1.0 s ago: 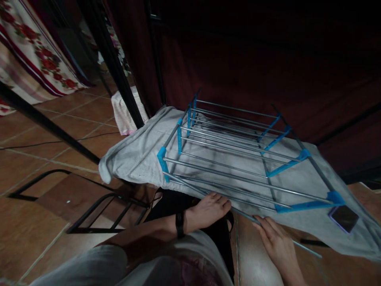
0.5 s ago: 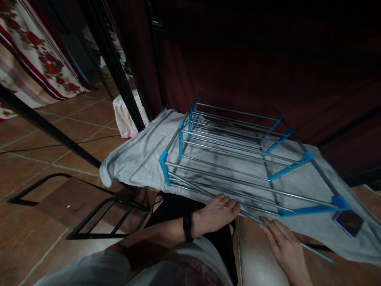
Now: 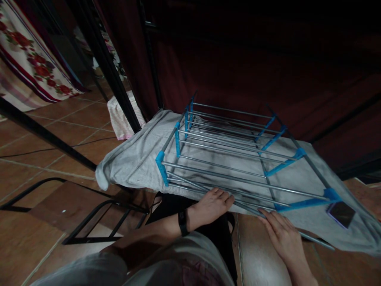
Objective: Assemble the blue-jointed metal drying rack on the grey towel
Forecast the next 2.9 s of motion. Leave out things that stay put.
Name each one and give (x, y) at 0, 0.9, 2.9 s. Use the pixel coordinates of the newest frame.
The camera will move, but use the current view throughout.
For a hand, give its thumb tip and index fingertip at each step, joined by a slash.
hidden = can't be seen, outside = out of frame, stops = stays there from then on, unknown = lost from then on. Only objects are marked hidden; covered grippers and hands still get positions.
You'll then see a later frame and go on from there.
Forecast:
silver metal rod: (249, 208) (233, 211) (171, 199)
left hand: (226, 204)/(232, 200) (185, 205)/(191, 203) unknown
right hand: (262, 223)/(260, 211) (260, 227)/(258, 222) (225, 192)/(225, 198)

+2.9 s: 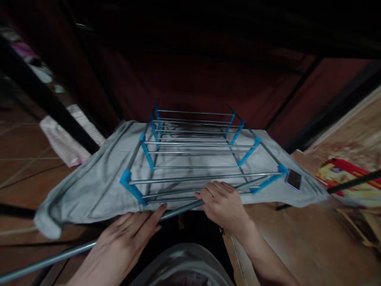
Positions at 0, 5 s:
silver metal rod: (143, 223) (114, 201)
silver metal rod: (205, 178) (202, 192)
right hand: (200, 195)/(202, 200) (219, 180)/(219, 181)

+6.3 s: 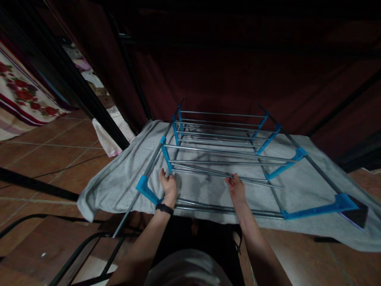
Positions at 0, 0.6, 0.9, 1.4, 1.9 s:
metal drying rack with blue joints: (225, 159) (225, 158) (225, 159) (225, 159) (216, 153)
silver metal rod: (226, 174) (226, 170) (227, 170) (227, 170) (218, 164)
left hand: (171, 175)/(164, 169) (172, 169)/(167, 161) (173, 169)/(170, 160) (173, 170)/(171, 161) (174, 168)/(173, 161)
right hand: (236, 173)/(233, 176) (235, 168)/(232, 171) (235, 168)/(233, 171) (235, 168)/(233, 171) (234, 163)/(233, 167)

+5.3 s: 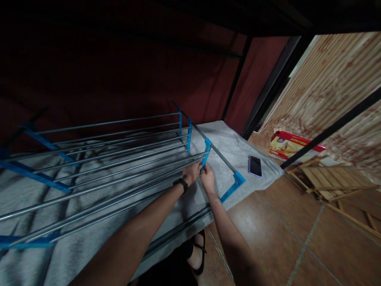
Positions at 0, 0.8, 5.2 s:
metal drying rack with blue joints: (137, 168) (149, 175) (147, 176)
silver metal rod: (137, 188) (143, 196) (147, 193)
left hand: (201, 167)/(202, 165) (160, 226)/(166, 211) (54, 250)/(57, 241)
right hand: (202, 171)/(200, 162) (202, 175)/(206, 166) (130, 214)/(131, 212)

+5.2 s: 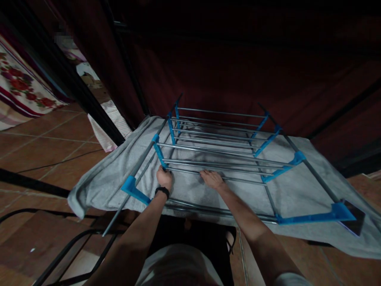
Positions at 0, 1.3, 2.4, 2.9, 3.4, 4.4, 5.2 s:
metal drying rack with blue joints: (219, 157) (210, 154) stops
silver metal rod: (215, 169) (210, 168) stops

